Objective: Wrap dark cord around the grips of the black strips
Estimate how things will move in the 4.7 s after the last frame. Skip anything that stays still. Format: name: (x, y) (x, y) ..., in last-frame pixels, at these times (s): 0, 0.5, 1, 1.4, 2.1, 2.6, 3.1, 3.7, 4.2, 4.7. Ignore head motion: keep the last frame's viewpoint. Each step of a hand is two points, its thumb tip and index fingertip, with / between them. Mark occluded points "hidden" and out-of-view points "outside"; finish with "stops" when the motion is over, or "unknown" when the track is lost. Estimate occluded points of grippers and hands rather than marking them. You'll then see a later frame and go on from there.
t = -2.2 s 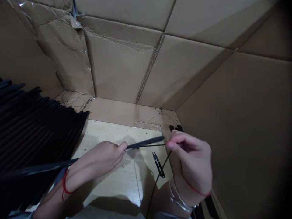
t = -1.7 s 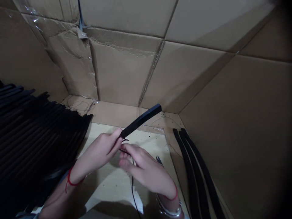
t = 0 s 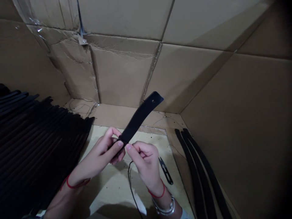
curved black strip: (122, 140) (120, 148) (131, 140) (126, 136) (129, 138) (129, 145) (126, 138) (131, 140) stops
dark cord: (130, 179) (127, 183) (131, 180) (136, 181) (139, 179) (139, 179) (144, 179) (148, 180) (144, 178) (143, 180)
left hand: (124, 141)/(123, 140) (116, 146)/(121, 139) (127, 136)/(137, 135) (125, 135)/(130, 140) (131, 137)/(133, 145) (127, 141)/(132, 155) (123, 137)/(125, 143) (128, 136)/(133, 139) (128, 141)/(129, 138) (124, 146)/(132, 149)
right hand: (126, 143)/(127, 164) (122, 148)/(124, 157) (132, 138)/(130, 142) (131, 137)/(129, 135) (130, 137)/(128, 140) (130, 143)/(125, 138) (132, 140)/(128, 136) (133, 136)/(136, 140) stops

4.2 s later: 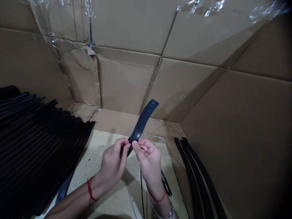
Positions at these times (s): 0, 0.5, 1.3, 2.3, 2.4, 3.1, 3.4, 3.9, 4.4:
curved black strip: (130, 143) (130, 145) (131, 149) (128, 145) (127, 143) (131, 149) (130, 148) (130, 146) (127, 144)
dark cord: (142, 184) (142, 186) (139, 186) (143, 187) (143, 188) (144, 188) (144, 191) (145, 193) (143, 192)
left hand: (128, 146)/(129, 144) (123, 151)/(132, 154) (126, 146)/(126, 149) (131, 148)/(134, 149) (131, 147)/(133, 149) (130, 150)/(131, 151) (129, 152)/(130, 142) (129, 149)/(128, 143) (124, 142)/(129, 150)
right hand: (132, 139)/(136, 146) (132, 142)/(136, 147) (136, 143)/(136, 152) (134, 144)/(131, 143) (134, 145)/(131, 144) (133, 148)/(129, 144) (131, 146)/(129, 143) (132, 144)/(130, 145) (133, 145)/(131, 146)

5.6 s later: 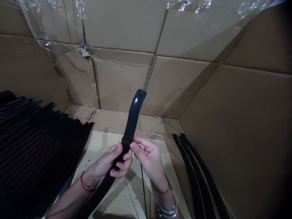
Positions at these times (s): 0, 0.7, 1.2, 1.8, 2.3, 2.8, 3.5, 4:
dark cord: (143, 184) (137, 181) (139, 183) (145, 186) (144, 182) (142, 184) (144, 185) (142, 182)
left hand: (122, 142)/(125, 162) (122, 141)/(125, 159) (126, 141)/(128, 148) (129, 145)/(132, 149) (122, 142)/(126, 160) (122, 139)/(124, 165) (126, 143)/(133, 163) (123, 141)/(132, 155)
right hand: (130, 143)/(128, 142) (128, 143)/(122, 139) (127, 138)/(124, 143) (129, 140)/(128, 137) (131, 141)/(131, 147) (132, 141)/(132, 148) (134, 141)/(133, 149) (131, 141)/(124, 140)

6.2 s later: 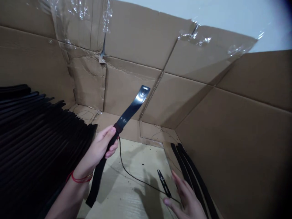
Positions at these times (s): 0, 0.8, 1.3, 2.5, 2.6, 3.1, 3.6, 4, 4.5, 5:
curved black strip: (117, 130) (134, 141) (133, 144) (134, 146) (136, 146) (134, 146) (137, 143) (136, 146) (139, 144) (136, 146)
dark cord: (135, 178) (149, 181) (153, 179) (151, 180) (151, 179) (150, 181) (154, 182) (153, 182) (158, 188) (164, 206)
left hand: (117, 127)/(117, 137) (135, 139)/(133, 151) (130, 138)/(133, 152) (129, 140)/(135, 157) (132, 142)/(136, 157) (133, 136)/(132, 157) (137, 140)/(139, 144) (135, 141)/(137, 154) (139, 144)/(140, 156) (136, 140)/(138, 155)
right hand: (168, 193)/(171, 175) (139, 143)/(133, 153) (137, 146)/(136, 142) (142, 144)/(140, 146) (145, 144)/(143, 145) (141, 144)/(139, 144) (145, 142)/(142, 142) (141, 145)/(136, 139) (142, 143)/(140, 142) (140, 146)/(139, 143)

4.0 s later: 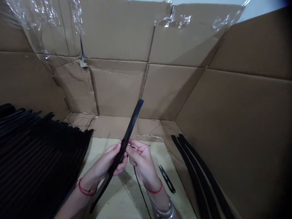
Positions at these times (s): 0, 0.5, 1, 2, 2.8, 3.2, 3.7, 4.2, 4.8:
curved black strip: (124, 146) (126, 143) (124, 146) (123, 146) (127, 146) (126, 142) (131, 142) stops
dark cord: (139, 182) (144, 189) (150, 208) (138, 154) (143, 183) (143, 185) (145, 182) (144, 185) (148, 187)
left hand: (121, 141)/(125, 154) (125, 144)/(129, 156) (123, 139)/(127, 155) (120, 142)/(113, 165) (122, 141)/(131, 162) (119, 139)/(129, 158) (126, 143)/(130, 159) (124, 147)/(129, 160) (131, 148)/(135, 152)
right hand: (125, 145)/(122, 139) (126, 143)/(125, 142) (125, 146)/(124, 143) (128, 146)/(127, 144) (128, 147)/(124, 140) (128, 141)/(127, 140) (134, 141)/(130, 143) (133, 146)/(127, 148) (132, 144)/(129, 144)

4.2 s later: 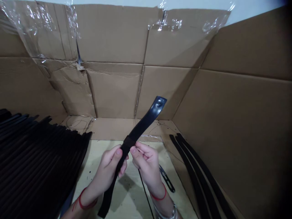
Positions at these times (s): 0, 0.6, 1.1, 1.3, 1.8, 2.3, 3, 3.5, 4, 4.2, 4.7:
curved black strip: (128, 145) (129, 144) (131, 148) (127, 147) (128, 145) (127, 157) (125, 153) (129, 147) (126, 150) (128, 152) (129, 150)
dark cord: (143, 184) (146, 186) (146, 185) (144, 184) (146, 186) (141, 188) (145, 186) (149, 188) (144, 187) stops
left hand: (123, 148)/(128, 161) (129, 149)/(133, 152) (128, 157)/(136, 161) (125, 152)/(129, 163) (131, 152)/(133, 152) (121, 153)/(124, 187) (122, 148)/(118, 181) (124, 146)/(132, 164) (121, 147)/(125, 171) (122, 147)/(125, 176) (123, 146)/(124, 175)
right hand: (131, 146)/(126, 149) (130, 144)/(127, 145) (130, 148)/(128, 147) (130, 149)/(125, 150) (127, 147)/(127, 143) (128, 158)/(121, 155) (128, 156)/(122, 151) (129, 146)/(126, 148) (127, 149)/(129, 154) (129, 151)/(132, 157) (130, 148)/(130, 156)

